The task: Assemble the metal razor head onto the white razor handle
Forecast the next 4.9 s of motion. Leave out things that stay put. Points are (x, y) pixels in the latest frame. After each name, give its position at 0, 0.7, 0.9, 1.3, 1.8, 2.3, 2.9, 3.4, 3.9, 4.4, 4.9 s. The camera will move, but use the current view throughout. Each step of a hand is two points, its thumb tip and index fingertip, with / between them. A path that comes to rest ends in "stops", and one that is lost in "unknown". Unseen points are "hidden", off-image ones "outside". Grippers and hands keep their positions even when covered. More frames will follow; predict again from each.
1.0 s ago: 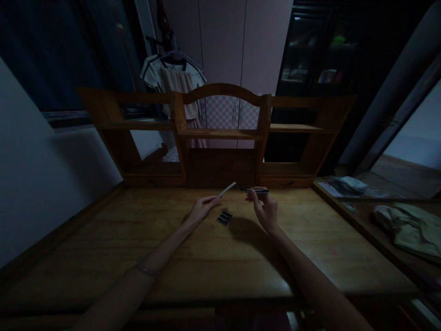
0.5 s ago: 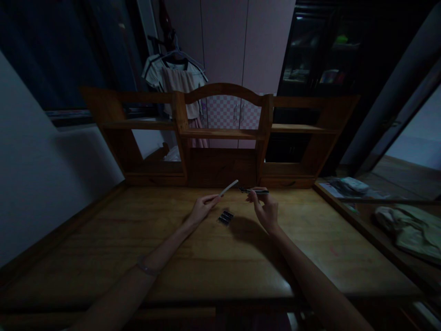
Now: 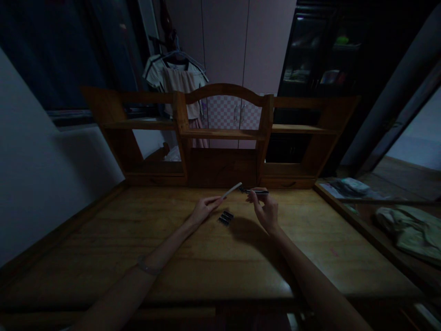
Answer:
right hand: (253, 194)/(252, 192) (257, 188)/(253, 192) (260, 188)/(257, 192) (260, 188)/(256, 192) (260, 188)/(256, 189) (258, 189)/(255, 189) (257, 190)/(254, 190) (256, 190)/(253, 190) (253, 192)/(250, 190) (248, 195)/(246, 190) (249, 195)/(246, 190)

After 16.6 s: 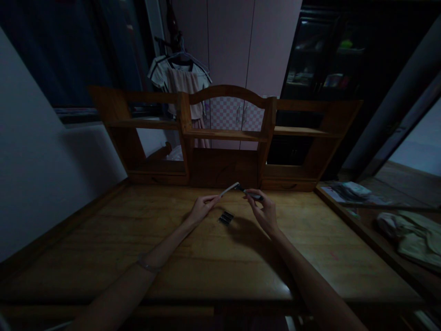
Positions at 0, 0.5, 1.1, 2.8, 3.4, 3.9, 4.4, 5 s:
right hand: (250, 197)/(247, 193) (252, 196)/(249, 191) (251, 196)/(248, 192) (250, 197)/(247, 195) (259, 190)/(257, 189) (257, 192)/(257, 192) (256, 191)/(251, 190) (256, 193)/(252, 190)

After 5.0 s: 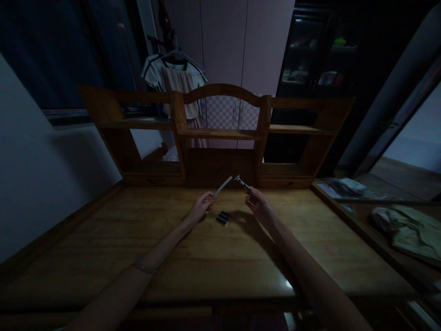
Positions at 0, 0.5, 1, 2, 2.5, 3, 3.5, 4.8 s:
white cleaning brush with dark bristles: (218, 191) (216, 189) (220, 191) (217, 191) (217, 191) (220, 191) (218, 191) (182, 234)
metal razor handle: (247, 188) (246, 188) (244, 190) (245, 189) (247, 189) (246, 191) (246, 189) (245, 199)
left hand: (216, 197)/(215, 201) (216, 196)/(215, 200) (217, 197)/(216, 201) (215, 196)/(215, 201) (216, 197)/(216, 200) (216, 197)/(217, 201) (216, 197)/(217, 200) (191, 230)/(179, 235)
right hand: (252, 191)/(249, 189) (251, 191)/(247, 191) (250, 192)/(247, 191) (251, 192)/(247, 191) (252, 192)/(249, 191) (250, 192)/(248, 193) (251, 191)/(248, 191) (248, 199)/(247, 199)

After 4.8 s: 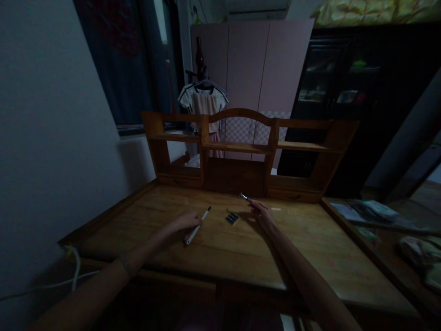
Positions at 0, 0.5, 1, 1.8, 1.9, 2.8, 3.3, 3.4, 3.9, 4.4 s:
dark razor head cartridge: (234, 214) (234, 214) (234, 214) (234, 214) (234, 213) (234, 212) (234, 213) (234, 213) (229, 198) (232, 199)
left hand: (205, 222)/(196, 224) (235, 206)/(236, 208) (233, 211)/(236, 213) (237, 211)/(237, 211) (237, 211)/(237, 210) (238, 211)/(238, 210) (238, 211)/(237, 211) (238, 211)/(236, 211) (229, 193)/(230, 196) (230, 198)/(233, 194)

